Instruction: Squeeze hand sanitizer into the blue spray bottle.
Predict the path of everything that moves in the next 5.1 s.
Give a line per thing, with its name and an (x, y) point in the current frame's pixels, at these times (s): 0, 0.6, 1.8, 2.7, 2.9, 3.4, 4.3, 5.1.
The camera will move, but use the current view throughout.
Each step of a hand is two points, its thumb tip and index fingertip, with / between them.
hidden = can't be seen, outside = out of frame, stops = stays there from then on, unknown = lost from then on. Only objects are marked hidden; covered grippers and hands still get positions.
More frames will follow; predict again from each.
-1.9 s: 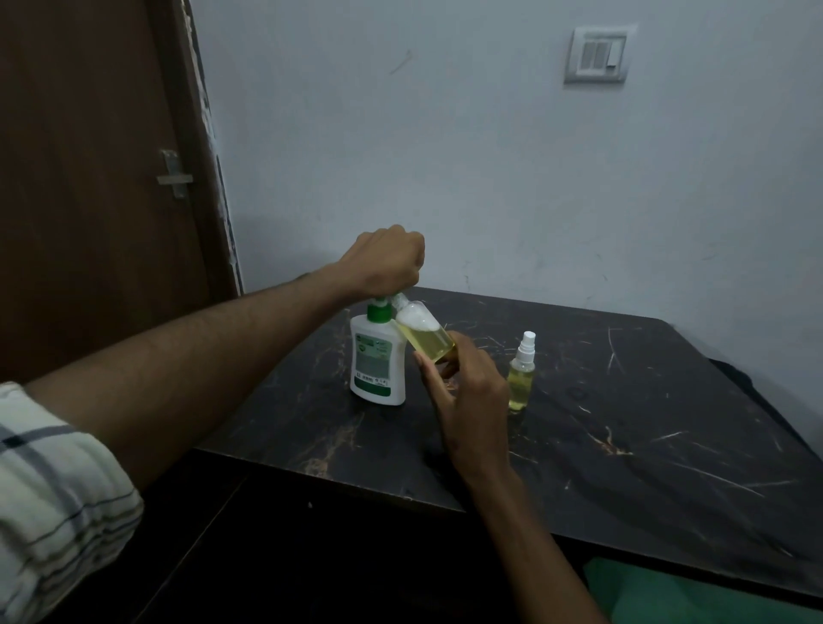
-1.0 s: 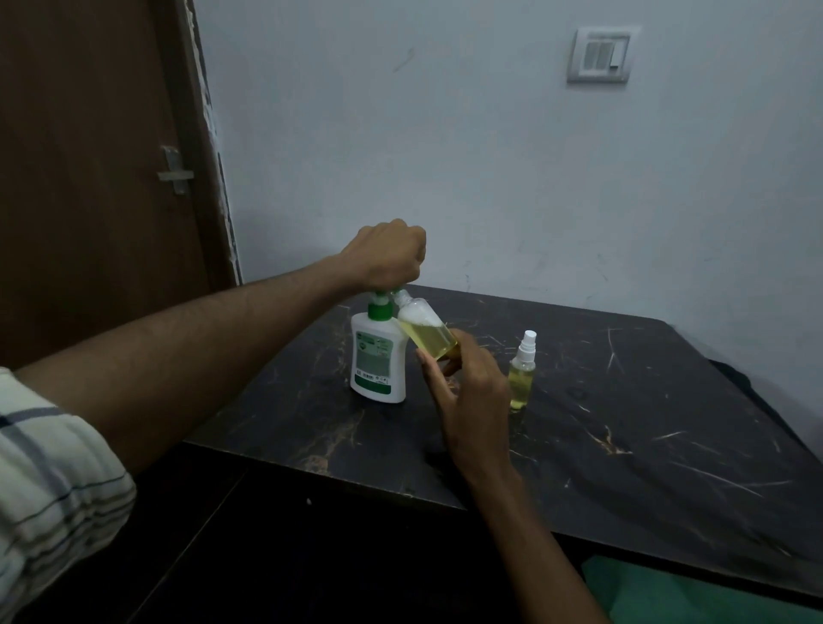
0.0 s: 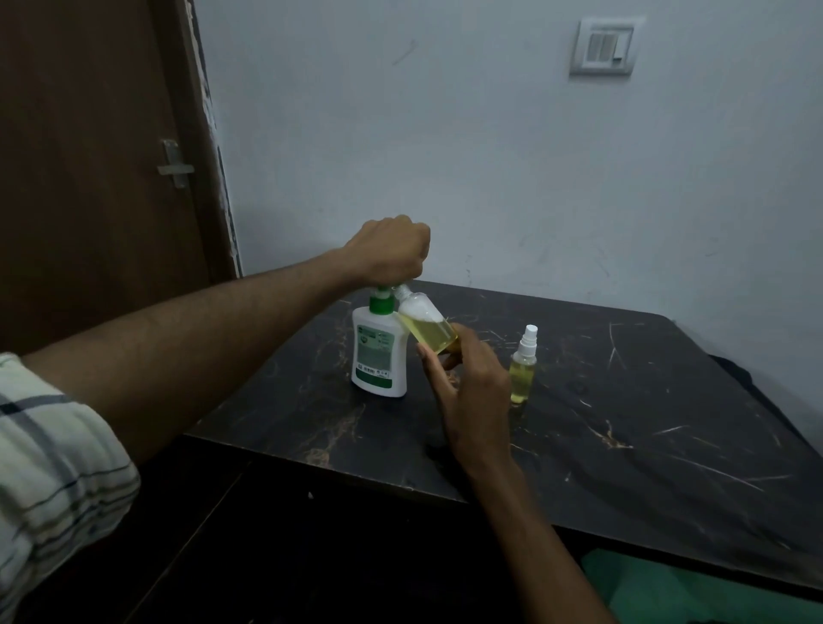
left hand: (405, 254)/(412, 258) (405, 258)/(413, 262) (401, 256)/(409, 258) (405, 259)/(412, 262) (404, 255)/(411, 258) (402, 261)/(410, 263) (406, 253)/(412, 258) (389, 248)/(395, 248)

